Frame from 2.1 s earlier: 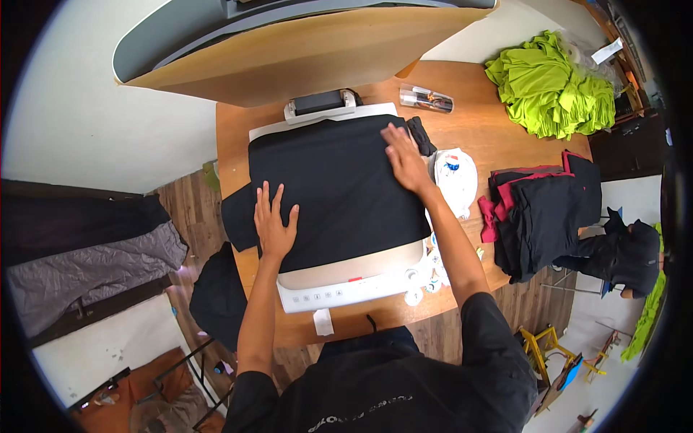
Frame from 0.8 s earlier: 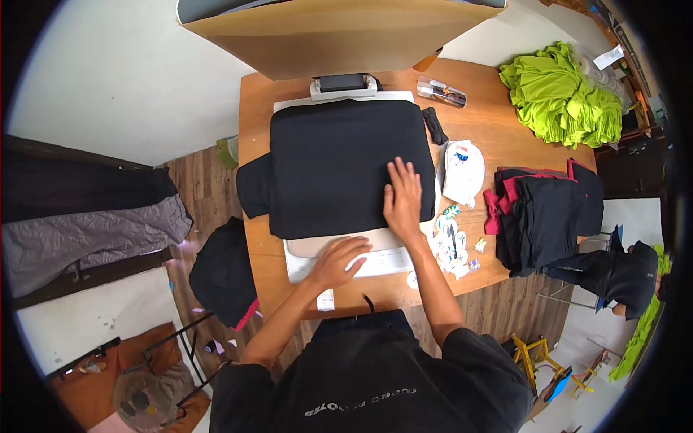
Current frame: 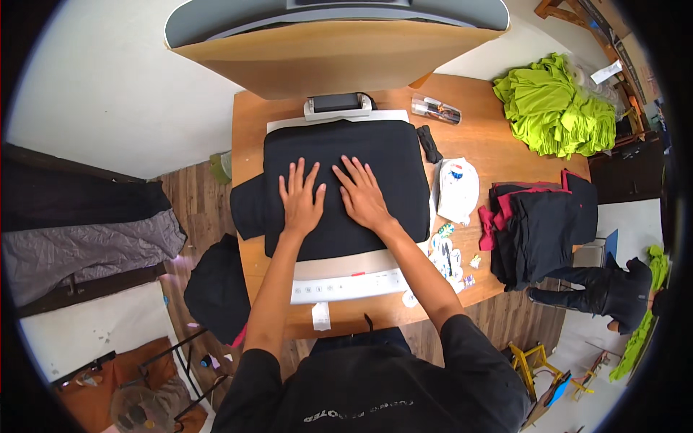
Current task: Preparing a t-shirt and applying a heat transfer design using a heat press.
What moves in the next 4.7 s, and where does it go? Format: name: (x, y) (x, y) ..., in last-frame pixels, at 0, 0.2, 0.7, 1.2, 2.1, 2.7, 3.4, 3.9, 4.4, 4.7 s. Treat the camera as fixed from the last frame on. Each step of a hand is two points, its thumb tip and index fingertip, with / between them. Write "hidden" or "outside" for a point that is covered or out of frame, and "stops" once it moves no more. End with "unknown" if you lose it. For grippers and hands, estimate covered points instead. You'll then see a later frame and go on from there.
black t-shirt: (344, 188) (344, 188) (347, 187) (336, 181) (549, 257) (525, 220) (525, 217) (537, 233) stops
left hand: (317, 182)/(310, 160) (297, 172)/(288, 152) (271, 179)/(272, 180) (260, 160)/(264, 138) (405, 231)/(389, 190) (469, 219)/(467, 195) (476, 244)/(471, 215) (380, 290)/(383, 284) (273, 299)/(276, 301) (278, 297)/(279, 299)
right hand: (342, 186)/(336, 164) (383, 148)/(390, 127) (420, 163)/(421, 166) (404, 140)/(409, 136) (556, 227)/(560, 204) (536, 214)/(547, 201) (522, 224)/(526, 215) (462, 227)/(463, 221) (377, 289)/(381, 281) (390, 291)/(396, 284)

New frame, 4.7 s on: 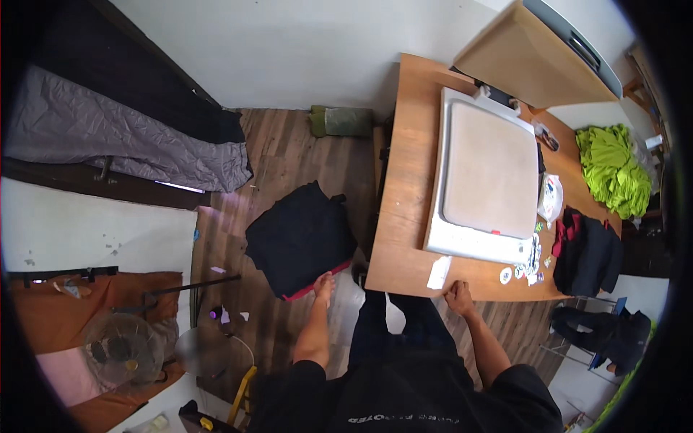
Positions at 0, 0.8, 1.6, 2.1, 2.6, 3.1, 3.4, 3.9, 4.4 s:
black t-shirt: (300, 238) (306, 238) (307, 234) (316, 233) (325, 254) (348, 308) (366, 324) (450, 335) (473, 336)
left hand: (327, 270)/(325, 273) (320, 275)/(324, 278) (327, 274)/(330, 274) (292, 258)/(301, 244) (264, 248)/(263, 240) (269, 330)/(253, 292) (277, 332)/(262, 303) (343, 327)/(331, 309) (363, 328)/(347, 305)
right hand: (443, 292)/(450, 287) (453, 305)/(463, 292) (456, 310)/(467, 297) (447, 295)/(452, 289) (423, 272)/(434, 263) (403, 263)/(408, 258) (419, 234)/(421, 226) (437, 200)/(432, 171) (432, 200)/(427, 171)

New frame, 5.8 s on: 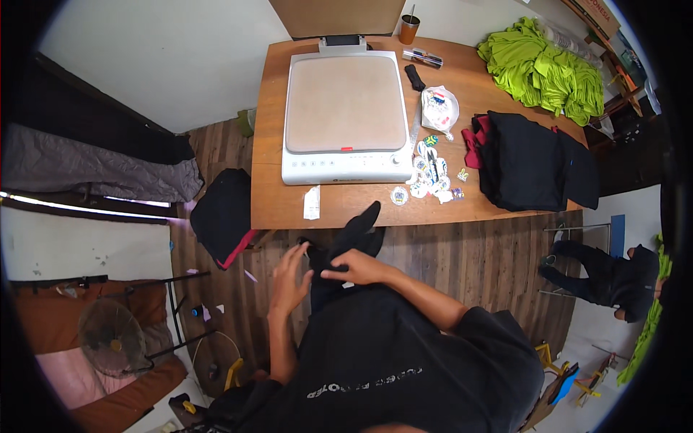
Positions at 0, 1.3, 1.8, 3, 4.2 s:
black t-shirt: (341, 247) (326, 258) (354, 243) (346, 218) (357, 195)
left hand: (304, 273)/(300, 247) (247, 255)/(246, 257) (295, 249)/(289, 250) (250, 186)/(245, 185) (268, 169)/(260, 173)
right hand: (321, 271)/(339, 267) (381, 268)/(381, 256) (407, 233)/(407, 227) (437, 199)/(443, 195) (446, 159)/(441, 167)

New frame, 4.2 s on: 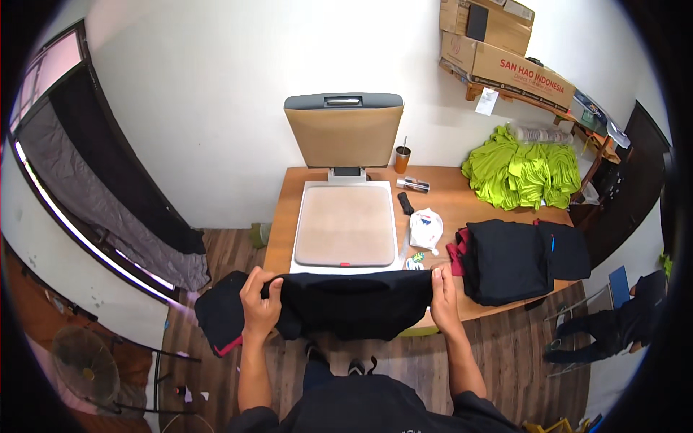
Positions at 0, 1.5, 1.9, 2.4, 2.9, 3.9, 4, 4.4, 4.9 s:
black t-shirt: (352, 303) (341, 321) (335, 320) (317, 274) (315, 244) (314, 192) (314, 185) (317, 192) (317, 206)
left hand: (275, 273)/(267, 276) (277, 299)/(274, 304) (272, 294)/(265, 294) (229, 219)/(224, 222) (225, 194)/(197, 202) (206, 97)/(200, 102) (204, 97)/(198, 102) (204, 100)/(202, 103) (229, 123)/(225, 126)
right hand: (432, 269)/(428, 277) (395, 309)/(399, 312) (404, 307)/(408, 307) (429, 223)/(432, 224) (469, 171)/(472, 170) (461, 103)/(470, 106) (467, 97)/(474, 101) (461, 97)/(463, 100) (429, 126)/(432, 124)

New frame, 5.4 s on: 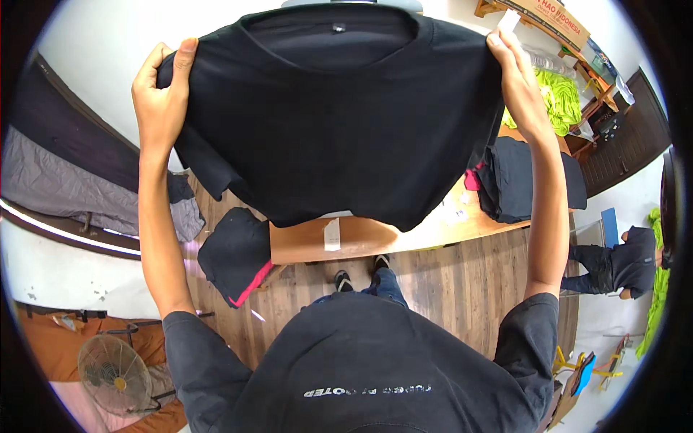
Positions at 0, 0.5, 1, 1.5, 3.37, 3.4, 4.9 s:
black t-shirt: (338, 124) (387, 147) (469, 167) (421, 156) (330, 115) (331, 117) (355, 264)
left hand: (193, 35)/(170, 71) (150, 59)/(148, 82) (401, 283)/(398, 228) (362, 242)/(353, 231) (140, 41)/(137, 44) (138, 43)/(137, 45) (231, 256)/(233, 257)
right hand: (492, 42)/(488, 31) (525, 49)/(510, 58) outside/(530, 6) (465, 27)/(493, 59) (534, 31)/(527, 34) (533, 32)/(526, 34) (485, 235)/(481, 243)

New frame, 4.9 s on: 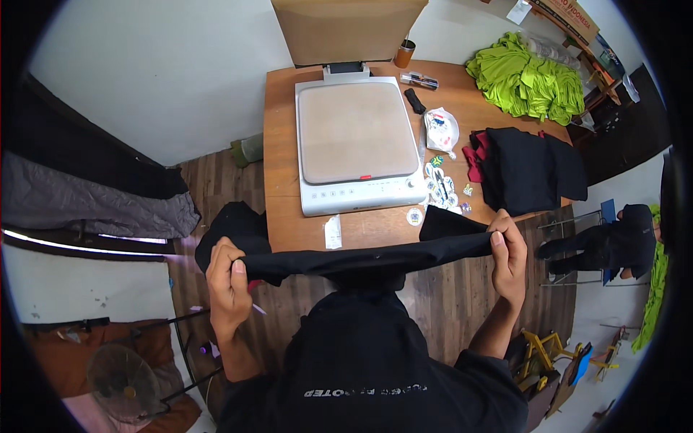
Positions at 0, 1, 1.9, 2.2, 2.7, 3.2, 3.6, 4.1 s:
black t-shirt: (363, 262) (359, 252) (351, 181) (352, 175) (357, 160) (354, 158) (355, 164) (353, 151)
left hand: (234, 258)/(235, 258) (263, 244)/(256, 245) (275, 130)/(276, 130) (276, 127)/(278, 127) (323, 116)/(320, 103) (365, 144)/(355, 112) unknown
right hand: (492, 230)/(487, 237) (460, 218)/(463, 223) (390, 123)/(391, 120) (389, 115)/(389, 113) (401, 108)/(401, 107) (402, 105)/(404, 112) (399, 106)/(406, 113) (401, 121)/(402, 112)

